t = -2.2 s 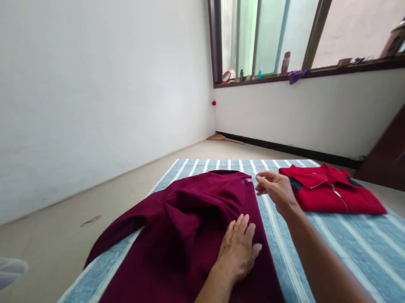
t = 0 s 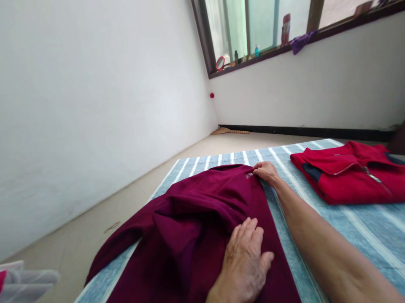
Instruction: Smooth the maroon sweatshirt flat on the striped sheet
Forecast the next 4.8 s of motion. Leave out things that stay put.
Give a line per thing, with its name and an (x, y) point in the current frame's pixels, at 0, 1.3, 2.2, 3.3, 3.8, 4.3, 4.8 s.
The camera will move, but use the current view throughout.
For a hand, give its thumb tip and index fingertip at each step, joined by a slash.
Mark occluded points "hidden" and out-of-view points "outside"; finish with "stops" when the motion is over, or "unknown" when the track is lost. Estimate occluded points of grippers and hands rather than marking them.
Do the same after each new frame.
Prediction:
maroon sweatshirt: (202, 231) (206, 234) (205, 234) (211, 232) (212, 231) (213, 235) (208, 231)
left hand: (272, 256)/(265, 231) (147, 216)/(143, 209) (95, 251)/(112, 234) (226, 185)/(224, 188) (220, 186)/(221, 187) (220, 188)/(220, 187) (233, 248)/(226, 263)

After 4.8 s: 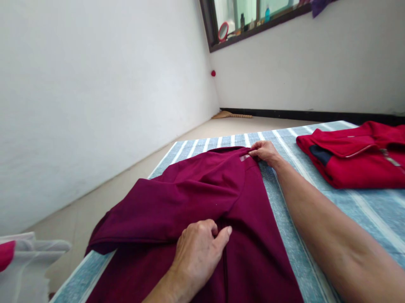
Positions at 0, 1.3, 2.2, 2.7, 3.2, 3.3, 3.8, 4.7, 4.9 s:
maroon sweatshirt: (202, 212) (201, 219) (184, 271) (183, 285) (181, 301) (180, 301) outside outside outside
left hand: (228, 229)/(220, 243) (271, 242)/(257, 208) (244, 284)/(241, 282) outside outside outside unknown
right hand: (249, 154)/(251, 151) (250, 153)/(250, 149) (247, 190)/(246, 190) (244, 198)/(246, 190) (249, 193)/(247, 190) (250, 193)/(247, 190) (250, 193)/(249, 191) outside unknown

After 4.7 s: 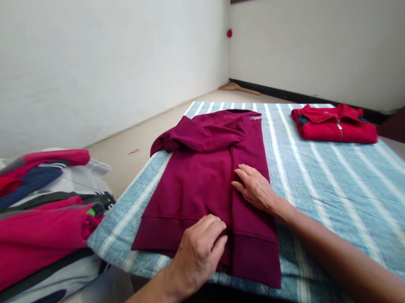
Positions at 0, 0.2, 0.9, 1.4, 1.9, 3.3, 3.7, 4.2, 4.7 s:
left hand: (222, 234)/(229, 233) (208, 261)/(225, 252) (213, 273)/(219, 281) (221, 274)/(227, 275) unknown
right hand: (233, 184)/(233, 175) (233, 205)/(230, 193) (233, 210)/(229, 199) (234, 221)/(230, 210) (226, 239)/(221, 221) (218, 249)/(212, 218) (216, 247)/(211, 217) (219, 248)/(212, 221) (219, 248)/(212, 221)

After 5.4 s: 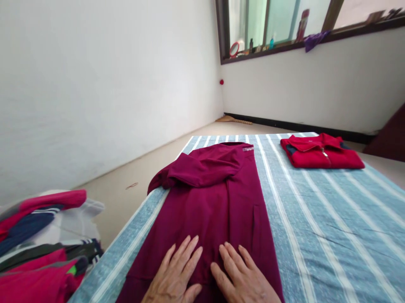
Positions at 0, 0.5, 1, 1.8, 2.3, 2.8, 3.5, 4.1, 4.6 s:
maroon sweatshirt: (206, 212) (202, 200) (204, 197) (205, 196) (206, 195) (205, 194) (206, 191) stops
left hand: (191, 280)/(204, 253) (238, 229)/(241, 210) (264, 225)/(252, 200) (261, 226)/(252, 201) (263, 223)/(252, 202) (262, 223)/(252, 202) (261, 224)/(252, 202) stops
right hand: outside/(211, 267) (244, 220)/(240, 217) (241, 177)/(242, 169) (242, 179)/(246, 171) unknown

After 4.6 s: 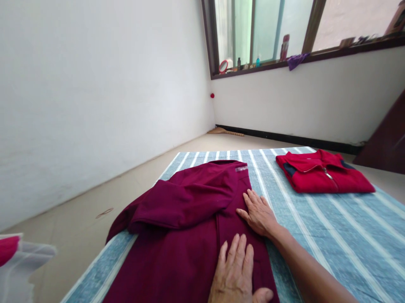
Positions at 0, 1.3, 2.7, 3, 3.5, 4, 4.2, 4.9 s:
maroon sweatshirt: (190, 234) (191, 212) stops
left hand: (266, 295)/(254, 248) (249, 174)/(245, 167) stops

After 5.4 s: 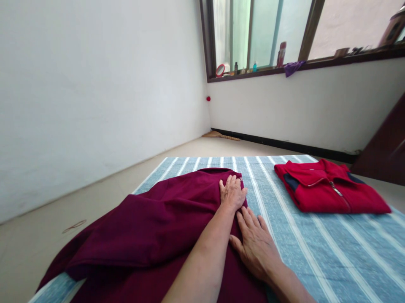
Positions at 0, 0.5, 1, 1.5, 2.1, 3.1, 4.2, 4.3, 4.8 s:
left hand: (246, 188)/(242, 181) (231, 178)/(232, 177) (222, 179)/(222, 179) stops

